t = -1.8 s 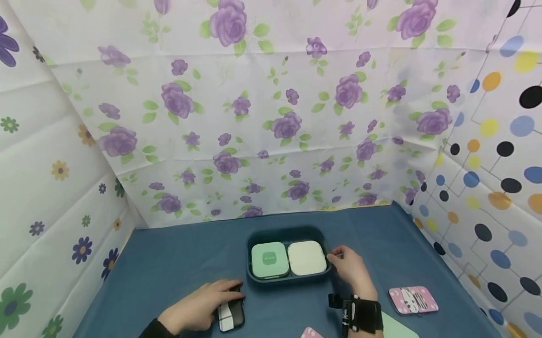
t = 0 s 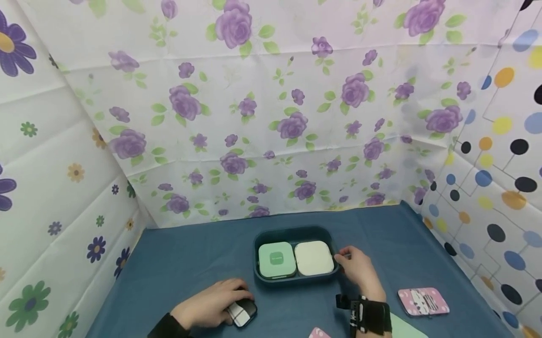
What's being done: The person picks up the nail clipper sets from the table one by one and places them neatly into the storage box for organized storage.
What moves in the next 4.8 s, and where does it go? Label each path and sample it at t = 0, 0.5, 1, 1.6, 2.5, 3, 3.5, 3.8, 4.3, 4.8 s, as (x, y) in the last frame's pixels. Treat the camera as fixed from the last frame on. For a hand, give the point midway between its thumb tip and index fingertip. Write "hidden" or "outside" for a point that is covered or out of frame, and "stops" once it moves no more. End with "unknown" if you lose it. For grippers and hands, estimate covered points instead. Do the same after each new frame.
black and white plaid nail clipper case: (240, 309) (242, 305) (245, 293) (245, 283) (264, 267) (277, 257) (283, 251) stops
left hand: (243, 306) (246, 301) (248, 286) (248, 275) (265, 263) (277, 252) (283, 245) stops

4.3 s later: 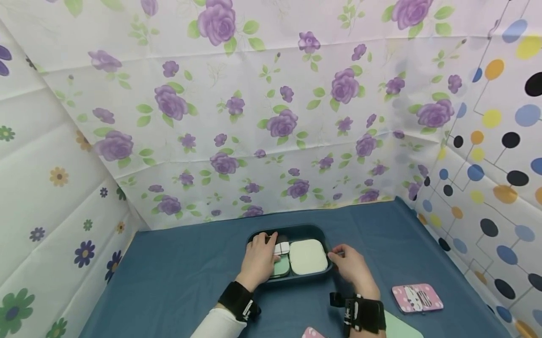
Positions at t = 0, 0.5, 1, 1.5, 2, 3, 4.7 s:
left hand: (276, 242) (276, 242) (273, 241) (269, 243) (269, 242) (270, 242) (207, 330)

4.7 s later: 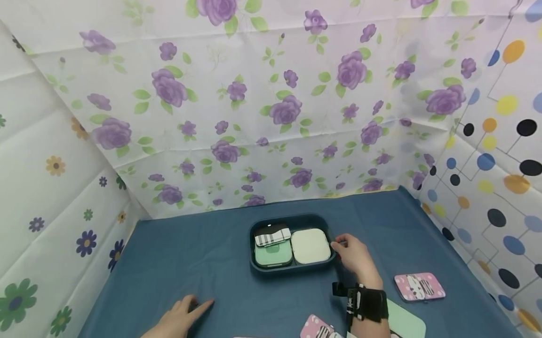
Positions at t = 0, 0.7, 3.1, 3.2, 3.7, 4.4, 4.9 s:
plain black nail clipper case: hidden hidden (182, 327) (185, 324) (218, 297) (244, 278) (258, 267)
left hand: (211, 318) (200, 321) (193, 313) (197, 309) (227, 290) (253, 271) (265, 262)

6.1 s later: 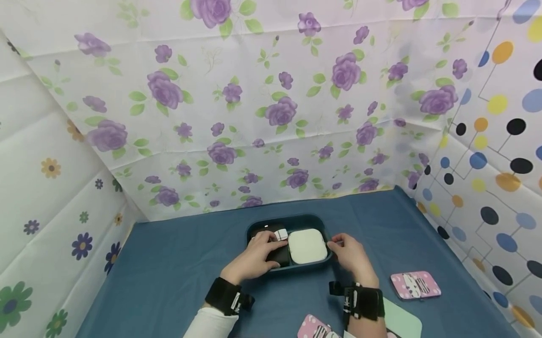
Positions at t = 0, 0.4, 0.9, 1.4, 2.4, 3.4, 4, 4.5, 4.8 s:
left hand: (281, 251) (279, 248) (277, 248) (276, 248) (275, 249) (267, 261) (252, 285) (257, 325) (259, 330)

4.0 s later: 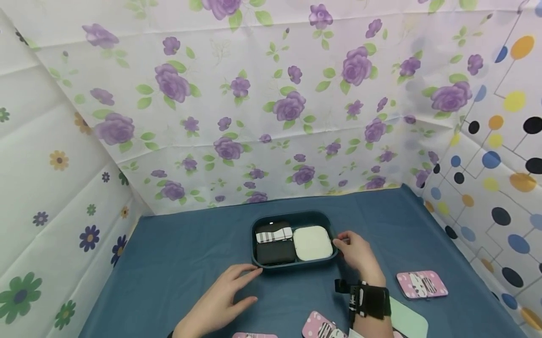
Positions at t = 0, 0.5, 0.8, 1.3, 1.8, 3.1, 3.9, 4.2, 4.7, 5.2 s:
pink cartoon nail clipper case: (256, 335) (256, 335) (256, 335) (269, 335) (270, 335) (269, 333) (265, 329) (267, 324) (280, 299) (292, 265)
left hand: (258, 282) (263, 321) (264, 326) (270, 333) (268, 331) (268, 333) (269, 324) (274, 321) (283, 295) (292, 262)

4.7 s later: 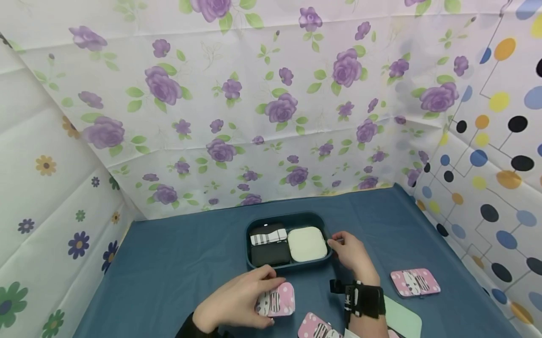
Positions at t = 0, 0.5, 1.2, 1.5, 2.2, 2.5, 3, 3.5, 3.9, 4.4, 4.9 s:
pink cartoon nail clipper case: (274, 301) (286, 266) (306, 221) (310, 214) (308, 222) (307, 228) (306, 227) stops
left hand: (277, 297) (287, 263) (304, 220) (307, 214) (307, 221) (306, 227) (304, 226) (290, 224) (237, 231) (246, 249) (247, 252)

